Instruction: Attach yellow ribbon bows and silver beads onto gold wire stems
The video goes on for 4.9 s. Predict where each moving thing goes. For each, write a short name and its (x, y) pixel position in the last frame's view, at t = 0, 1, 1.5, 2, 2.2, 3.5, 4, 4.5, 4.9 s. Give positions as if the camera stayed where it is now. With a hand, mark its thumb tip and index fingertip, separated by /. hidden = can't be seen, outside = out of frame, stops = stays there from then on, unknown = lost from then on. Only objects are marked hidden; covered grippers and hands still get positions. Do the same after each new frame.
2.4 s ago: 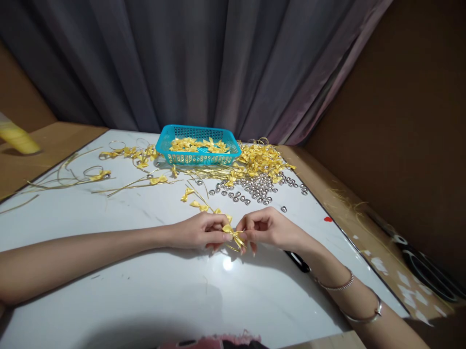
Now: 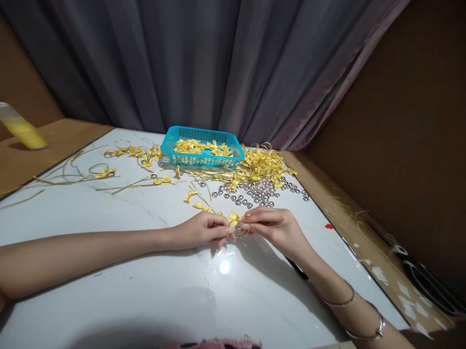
yellow ribbon bow with silver bead on gold wire: (234, 222) (233, 232) (233, 234) (233, 232) (234, 227) (237, 219) (237, 219) (238, 219) (242, 217)
left hand: (235, 230)/(233, 242) (233, 231)/(232, 234) (233, 237)/(233, 238) (225, 223)/(230, 225) (184, 201)/(192, 201) unknown
right hand: (242, 226)/(240, 227) (240, 231)/(235, 230) (240, 232)/(236, 235) (239, 230)/(236, 230) (238, 227)/(239, 227) (241, 217)/(239, 219) unknown

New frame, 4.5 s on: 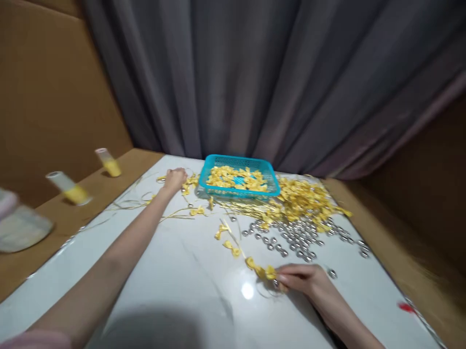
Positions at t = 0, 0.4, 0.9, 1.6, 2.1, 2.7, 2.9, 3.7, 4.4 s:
yellow ribbon bow with silver bead on gold wire: (271, 277) (277, 280) (275, 277) (272, 275) (272, 276) (274, 278) (274, 278) (276, 270) (277, 268)
left hand: (188, 175)/(186, 170) (188, 175)/(184, 180) (177, 158)/(179, 152) (272, 274)/(269, 278) (271, 279)/(270, 279) (271, 273)/(271, 281) (272, 272)/(271, 279) (270, 264)/(267, 271) (275, 267)/(273, 278)
right hand: (274, 271)/(272, 273) (287, 283)/(278, 274) (284, 278)/(279, 274) (281, 277)/(277, 276) (280, 274)/(278, 276) (282, 278)/(281, 280) (282, 277)/(280, 277) (297, 268)/(296, 264) (270, 274)/(267, 294)

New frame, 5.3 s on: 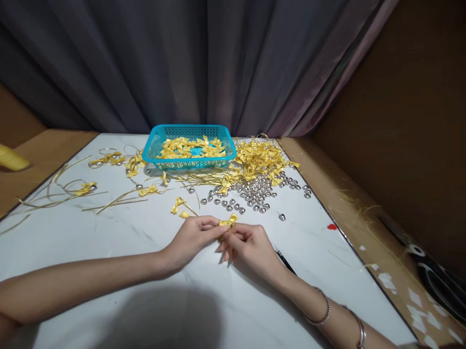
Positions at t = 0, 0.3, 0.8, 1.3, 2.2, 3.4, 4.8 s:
yellow ribbon bow with silver bead on gold wire: (229, 223) (227, 223) (228, 222) (227, 224) (230, 230) (230, 235) (230, 223)
left hand: (229, 227)/(226, 238) (229, 227)/(225, 235) (225, 226)/(223, 232) (224, 227)/(223, 234) (226, 233)/(226, 239) (228, 238)/(230, 244) (229, 228)/(227, 240)
right hand: (225, 236)/(221, 249) (222, 236)/(222, 247) (230, 234)/(236, 218) (233, 231)/(231, 238) (239, 229)/(241, 239) (236, 229)/(240, 238) (223, 232)/(231, 252)

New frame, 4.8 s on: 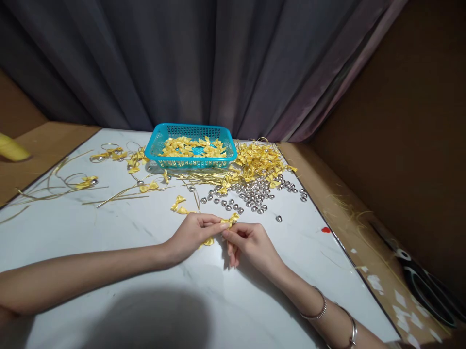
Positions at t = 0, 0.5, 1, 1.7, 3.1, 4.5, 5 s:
yellow ribbon bow with silver bead on gold wire: (229, 222) (231, 220) (233, 216) (234, 215) (239, 238) (241, 241) (239, 245)
left hand: (229, 226)/(226, 238) (231, 223)/(227, 232) (239, 216)/(233, 223) (236, 214)/(230, 220) (241, 239)/(237, 242) (244, 243)/(236, 244) (243, 248)/(235, 250)
right hand: (223, 230)/(229, 249) (223, 228)/(230, 246) (224, 224)/(231, 243) (228, 224)/(239, 229) (233, 229)/(246, 240) (253, 201)/(261, 217) (268, 191)/(276, 208)

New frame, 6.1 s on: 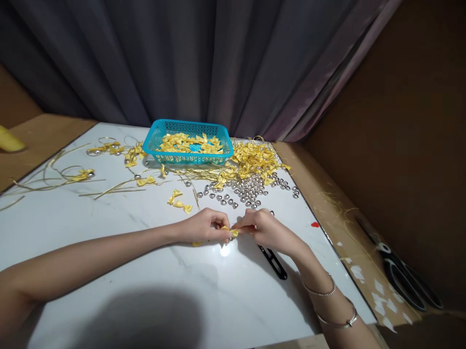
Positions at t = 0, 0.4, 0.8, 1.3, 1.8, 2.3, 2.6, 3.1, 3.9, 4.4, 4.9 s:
yellow ribbon bow with silver bead on gold wire: (232, 234) (231, 233) (232, 232) (234, 229) (236, 234) (219, 205) (226, 242) (229, 238) (227, 245) stops
black thread snips: (273, 261) (273, 261) (273, 261) (273, 261) (273, 261) (273, 261) (273, 261) (267, 255) (249, 255) (237, 253) (235, 252)
left hand: (235, 237)/(227, 239) (236, 236)/(228, 238) (235, 236)/(227, 237) (236, 231)/(238, 220) (238, 228)/(233, 234) (224, 215)/(198, 220) (236, 235)/(233, 238) (234, 220)/(233, 237) (235, 226)/(242, 231) (236, 228)/(245, 234) (235, 229)/(245, 235)
right hand: (247, 229)/(232, 238) (247, 226)/(235, 236) (240, 223)/(232, 232) (244, 200)/(235, 184) (235, 190)/(224, 168) (229, 195)/(216, 165) (228, 196)/(214, 168) (263, 244)/(272, 249) (244, 257)/(243, 255) (233, 251)/(235, 265) (232, 249)/(235, 265)

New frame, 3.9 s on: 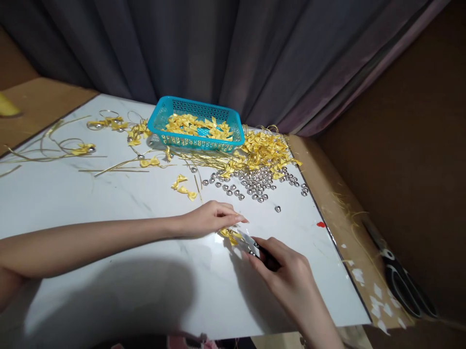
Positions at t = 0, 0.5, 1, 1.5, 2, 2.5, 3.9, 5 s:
yellow ribbon bow with silver bead on gold wire: (230, 236) (228, 234) (227, 235) (227, 235) (225, 237) (220, 234) (226, 212) (222, 209)
black thread snips: (258, 251) (245, 248) (244, 247) (242, 247) (273, 251) hidden (273, 252) hidden
left hand: (242, 218)/(248, 224) (243, 221)/(251, 228) (242, 221)/(251, 229) (243, 221)/(251, 229) (231, 190)/(231, 197) (229, 246)/(219, 228) (224, 217)/(232, 207) (222, 201)/(226, 213)
right hand: (250, 251)/(248, 248) (238, 244)/(239, 258) (237, 242)/(239, 257) (235, 244)/(238, 258) (265, 249)/(263, 249) (231, 228)/(224, 228) (239, 202)/(247, 184) (244, 205)/(242, 185)

